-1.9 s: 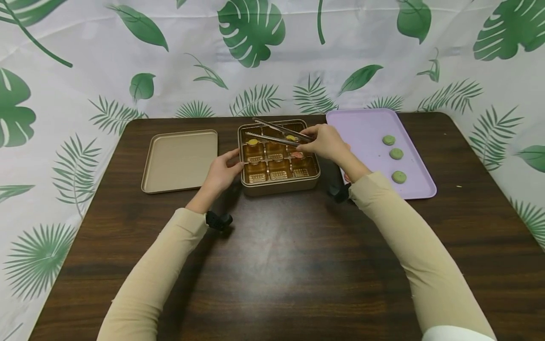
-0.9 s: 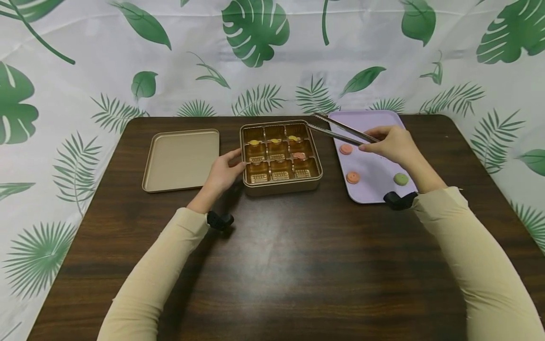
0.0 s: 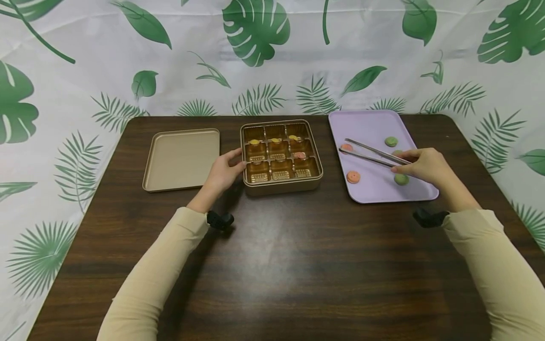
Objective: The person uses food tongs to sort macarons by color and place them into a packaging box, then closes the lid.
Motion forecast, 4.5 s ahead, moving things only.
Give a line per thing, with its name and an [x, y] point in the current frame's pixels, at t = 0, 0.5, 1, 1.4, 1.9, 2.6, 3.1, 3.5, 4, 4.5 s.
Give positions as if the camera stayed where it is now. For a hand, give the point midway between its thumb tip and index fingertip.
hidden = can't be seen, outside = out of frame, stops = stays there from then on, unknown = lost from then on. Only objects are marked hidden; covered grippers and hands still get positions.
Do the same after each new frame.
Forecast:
metal food tongs: [386, 159] [387, 163] [389, 159] [372, 149] [338, 154] [326, 160] [362, 165] [389, 176] [401, 184] [402, 186]
pink macaron: [346, 149] [347, 148] [348, 141] [331, 130] [295, 141] [279, 153] stops
right hand: [396, 164] [398, 167] [398, 163] [382, 155] [351, 157] [340, 163] [373, 169] [400, 179] [410, 187] [411, 189]

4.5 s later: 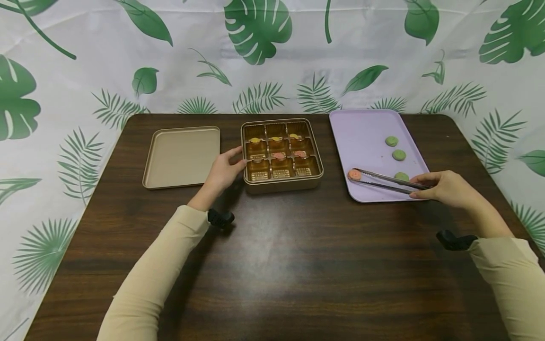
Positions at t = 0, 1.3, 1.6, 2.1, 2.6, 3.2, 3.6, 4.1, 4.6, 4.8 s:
metal food tongs: [402, 186] [334, 146] [311, 154] [300, 158] [316, 150] [387, 141] [415, 151] [423, 156] stops
pink macaron: [355, 174] [291, 132] [267, 144] [258, 152] [257, 157] stops
right hand: [411, 189] [346, 151] [323, 156] [312, 160] [328, 154] [397, 148] [425, 156] [434, 162] stops

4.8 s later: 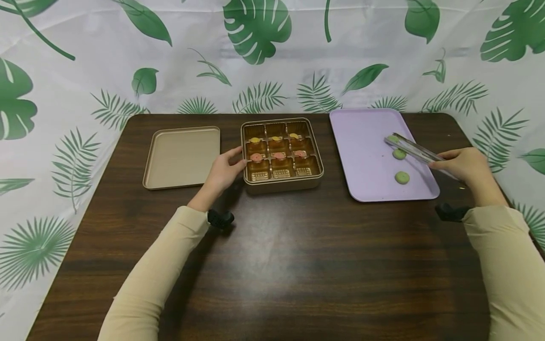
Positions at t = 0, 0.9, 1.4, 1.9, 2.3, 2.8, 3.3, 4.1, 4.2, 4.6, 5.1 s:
metal food tongs: [426, 156] [408, 146] [374, 159] [355, 172] [359, 173] [402, 163] [434, 169] [439, 174] [439, 174] [435, 171] [394, 156]
green macaron: [393, 139] [374, 125] [330, 143] [310, 164] [305, 172] stops
green macaron: [399, 153] [399, 153] [399, 153] [399, 153] [399, 153] [399, 153] [399, 153] [400, 153] [400, 153] [395, 147] [353, 136]
right hand: [437, 159] [420, 154] [385, 163] [367, 175] [371, 175] [413, 167] [443, 173] [451, 177] [451, 176] [441, 173] [404, 161]

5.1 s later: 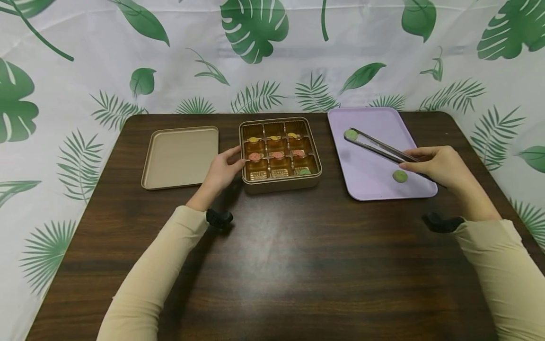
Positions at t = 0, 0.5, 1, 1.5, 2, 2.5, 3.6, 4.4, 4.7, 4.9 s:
metal food tongs: [393, 154] [342, 166] [326, 172] [325, 172] [325, 173] [342, 168] [419, 172] [445, 191] stops
green macaron: [351, 134] [297, 157] [283, 167] [281, 167] [283, 170] stops
right hand: [402, 159] [355, 170] [338, 175] [337, 175] [337, 176] [353, 170] [428, 176] [453, 192] [458, 192] [459, 190]

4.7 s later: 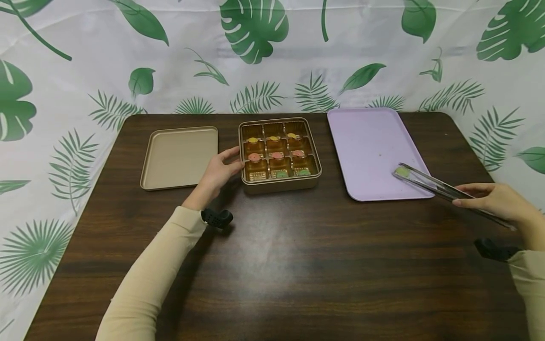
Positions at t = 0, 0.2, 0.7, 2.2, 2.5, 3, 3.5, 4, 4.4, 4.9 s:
metal food tongs: [446, 191] [448, 189] [441, 178] [324, 174] [311, 177] [301, 176] [300, 176] [307, 173] [334, 163] [385, 150]
green macaron: [402, 171] [405, 168] [401, 154] [282, 163] [269, 167] [260, 169] [260, 175] stops
right hand: [458, 193] [459, 191] [450, 181] [337, 178] [325, 179] [314, 179] [314, 179] [321, 177] [346, 168] [392, 155]

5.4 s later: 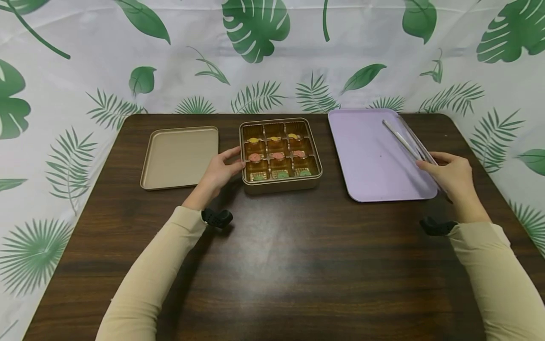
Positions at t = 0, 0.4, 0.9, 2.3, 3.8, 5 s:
metal food tongs: [419, 152] [437, 159] [447, 170] [443, 172] [451, 176] [451, 176]
right hand: [423, 156] [441, 161] [455, 170] [454, 174] [326, 154] [246, 172]

